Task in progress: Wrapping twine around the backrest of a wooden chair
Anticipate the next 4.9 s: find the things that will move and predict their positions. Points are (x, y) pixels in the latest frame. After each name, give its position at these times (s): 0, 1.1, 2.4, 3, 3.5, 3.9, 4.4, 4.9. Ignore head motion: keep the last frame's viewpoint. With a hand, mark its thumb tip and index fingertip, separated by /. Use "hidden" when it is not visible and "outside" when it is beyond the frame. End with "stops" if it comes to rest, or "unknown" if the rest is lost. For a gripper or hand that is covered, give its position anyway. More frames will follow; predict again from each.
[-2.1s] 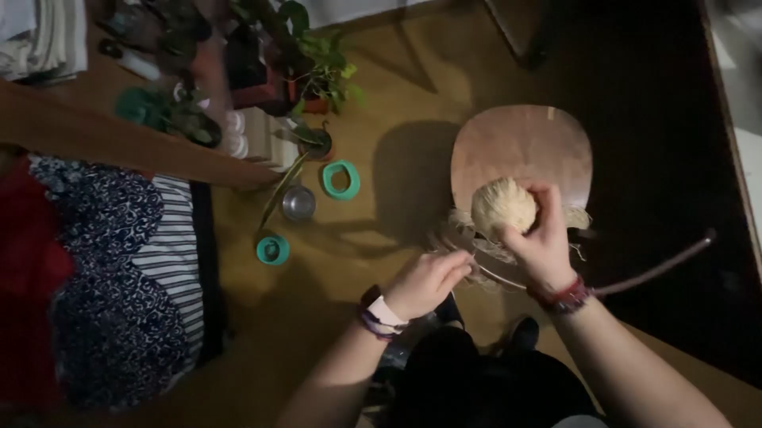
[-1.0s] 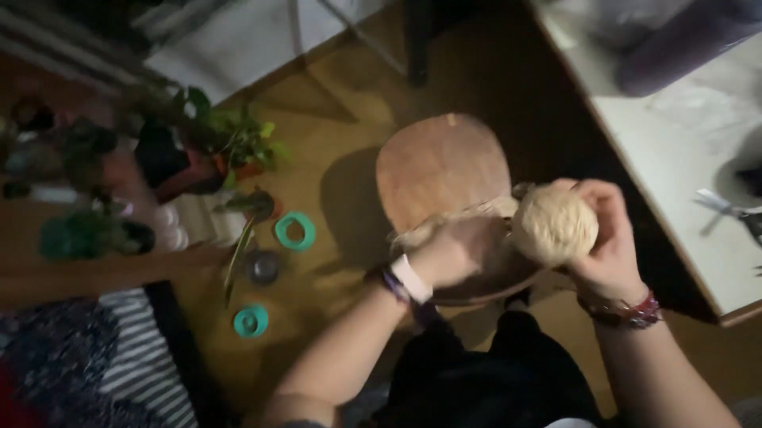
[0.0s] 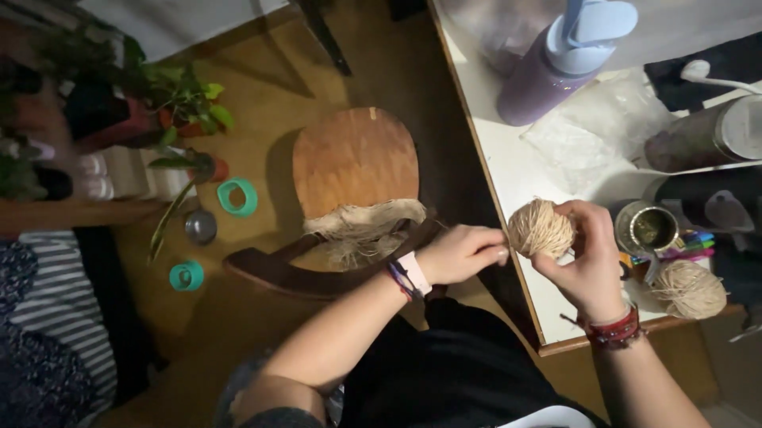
ball of beige twine: (541, 231) (484, 291) (236, 276) (311, 201) (447, 191) (519, 225) (507, 297) (394, 347)
left hand: (506, 251)/(505, 261) (469, 321)/(463, 325) (235, 242)/(240, 239) (306, 205)/(307, 190) (431, 227)/(433, 233) (510, 202)/(516, 213) (481, 284)/(493, 276) (379, 325)/(385, 310)
right hand: (534, 249)/(566, 209) (479, 304)/(491, 277) (247, 279)/(220, 257) (322, 207)/(309, 170) (453, 207)/(469, 143) (522, 248)/(539, 202) (503, 323)/(520, 269) (395, 373)/(400, 310)

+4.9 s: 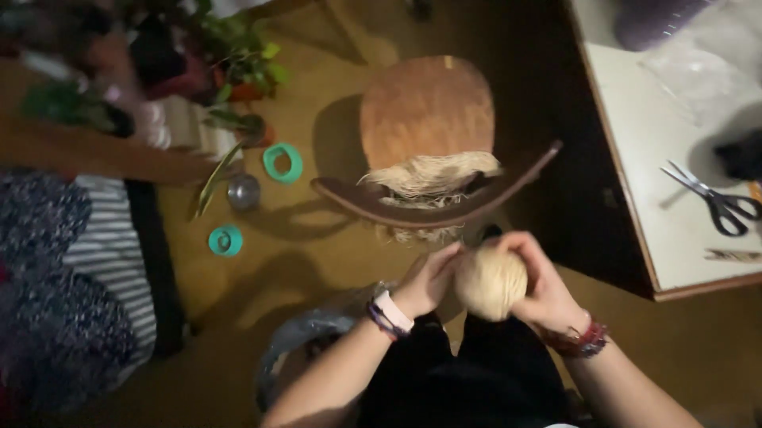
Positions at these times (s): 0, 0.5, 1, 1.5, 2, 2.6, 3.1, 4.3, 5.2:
ball of beige twine: (492, 282) (401, 239) (329, 190) (367, 123) (509, 128) (613, 176) (573, 250) (349, 224) (415, 123)
left hand: (471, 261)/(476, 247) (394, 258)/(401, 270) (331, 213)/(338, 216) (355, 152)/(360, 155) (465, 174)/(468, 183) (602, 159)/(600, 167) (559, 211)/(564, 219) (326, 241)/(339, 237) (374, 172)/(384, 174)
right hand: (496, 306)/(496, 245) (412, 259)/(401, 202) (342, 201)/(328, 161) (367, 133)/(378, 95) (505, 144)/(537, 103) (599, 197)/(618, 149) (583, 271)/(565, 218) (355, 251)/(335, 210) (413, 124)/(432, 108)

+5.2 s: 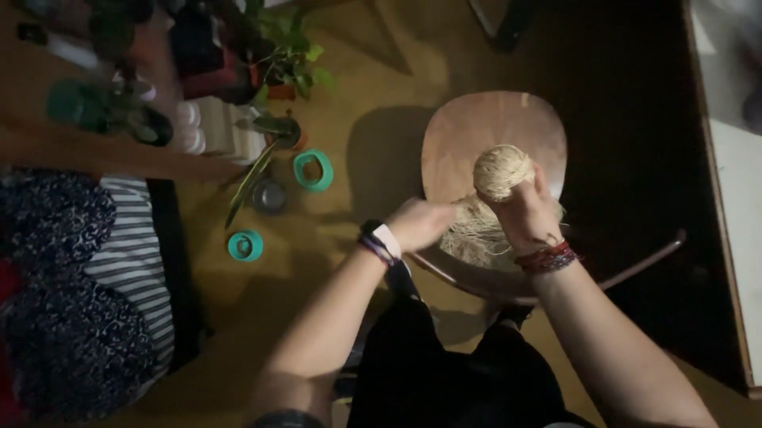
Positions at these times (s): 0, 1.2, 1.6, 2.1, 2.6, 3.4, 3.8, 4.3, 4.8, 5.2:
ball of beige twine: (504, 174) (708, 276) (672, 282) (577, 324) (473, 313) (424, 244) (476, 205) (576, 250) (709, 239) (708, 305)
left hand: (452, 221)/(459, 222) (723, 267)/(727, 269) (681, 333)/(686, 342) (566, 315)/(573, 313) (465, 340)/(469, 336) (374, 216)/(376, 221) (448, 208)/(463, 202) (565, 201)/(570, 203) (679, 219)/(677, 228) (676, 263)/(688, 257)
right hand: (506, 177)/(522, 158) (691, 294)/(718, 244) (667, 309)/(692, 259) (586, 347)/(568, 295) (477, 340)/(452, 294) (426, 263)/(406, 222) (465, 231)/(472, 180) (583, 278)/(568, 216) (717, 257)/(733, 214) (726, 336)/(713, 270)

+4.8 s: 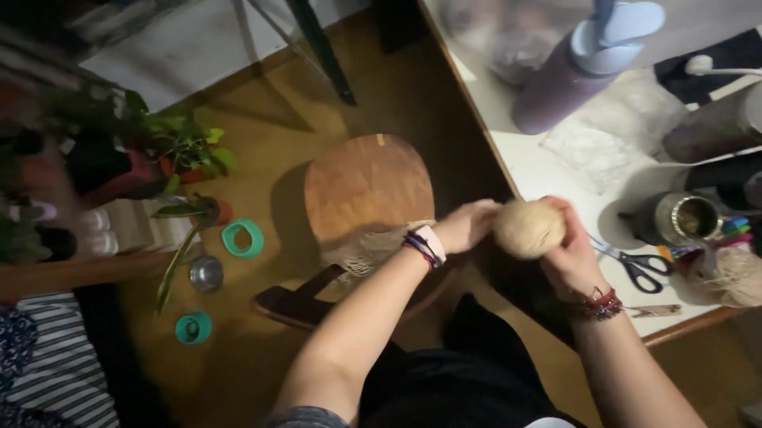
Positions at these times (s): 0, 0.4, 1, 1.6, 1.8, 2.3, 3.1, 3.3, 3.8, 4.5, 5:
ball of beige twine: (529, 228) (547, 287) (469, 282) (340, 334) (298, 349) (276, 256) (372, 283) (455, 212) (555, 220) (502, 308) (406, 366)
left hand: (502, 217)/(505, 224) (518, 254)/(530, 245) (457, 318)/(459, 323) (318, 374)/(328, 373) (292, 349)/(289, 331) (274, 292)/(282, 297) (362, 242)/(373, 242) (422, 258)/(428, 265) (534, 239)/(535, 247) (484, 294)/(492, 295) (368, 327)/(374, 314)
right hand: (533, 243)/(544, 201) (566, 311)/(544, 253) (466, 308)/(468, 248) (350, 358)/(324, 313) (317, 370)/(290, 318) (292, 271)/(275, 229) (385, 304)/(363, 254) (459, 225)/(476, 188) (544, 235)/(581, 199) (514, 334)/(504, 282) (422, 388)/(396, 334)

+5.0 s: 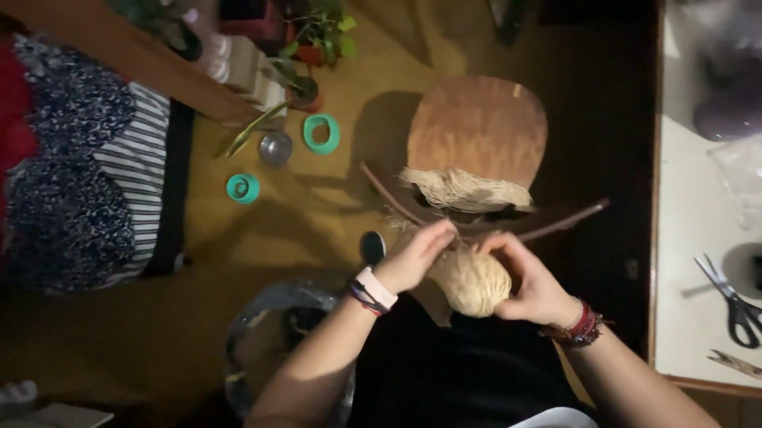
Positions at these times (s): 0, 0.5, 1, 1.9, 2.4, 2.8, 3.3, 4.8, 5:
ball of beige twine: (475, 283) (390, 202) (387, 130) (572, 182) (705, 242) (637, 288) (656, 294) (687, 346) (678, 329)
left hand: (451, 236)/(459, 229) (387, 235)/(391, 236) (362, 178)/(362, 192) (529, 204)/(528, 214) (649, 229)/(648, 233) (656, 252)/(664, 255) (603, 293)/(635, 239) (651, 261)/(665, 272) (593, 288)/(611, 264)
right hand: (481, 308)/(480, 251) (393, 225)/(406, 172) (385, 148)/(410, 107) (578, 198)/(612, 180) (739, 237)/(758, 201) (645, 308)/(655, 264) (670, 307)/(678, 270) (700, 367)/(718, 286) (704, 358)/(715, 279)

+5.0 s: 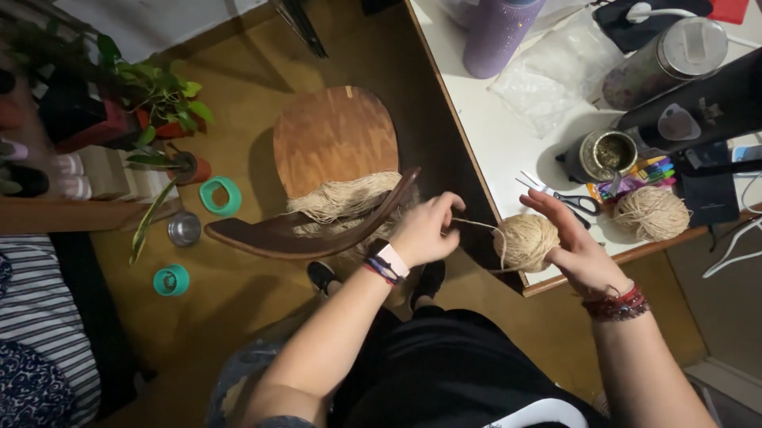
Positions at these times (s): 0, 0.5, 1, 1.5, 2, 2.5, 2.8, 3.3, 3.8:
ball of beige twine: (526, 241) (520, 237) (511, 248) (519, 249) (531, 226) (523, 214) (540, 226) (533, 236) (522, 216)
left hand: (457, 238)/(462, 211) (512, 273)/(481, 192) (512, 205)/(510, 154) (523, 232)/(516, 182) (513, 249)/(489, 188) (498, 234)/(485, 191) (441, 202)/(446, 183) (509, 239)/(510, 182) (489, 276)/(486, 276)
right hand: (551, 256)/(535, 188) (541, 247)/(533, 180) (524, 263)/(522, 188) (514, 262)/(524, 226) (547, 236)/(539, 194) (535, 226)/(539, 173) (557, 236)/(539, 189) (552, 244)/(530, 183) (540, 236)/(533, 185)

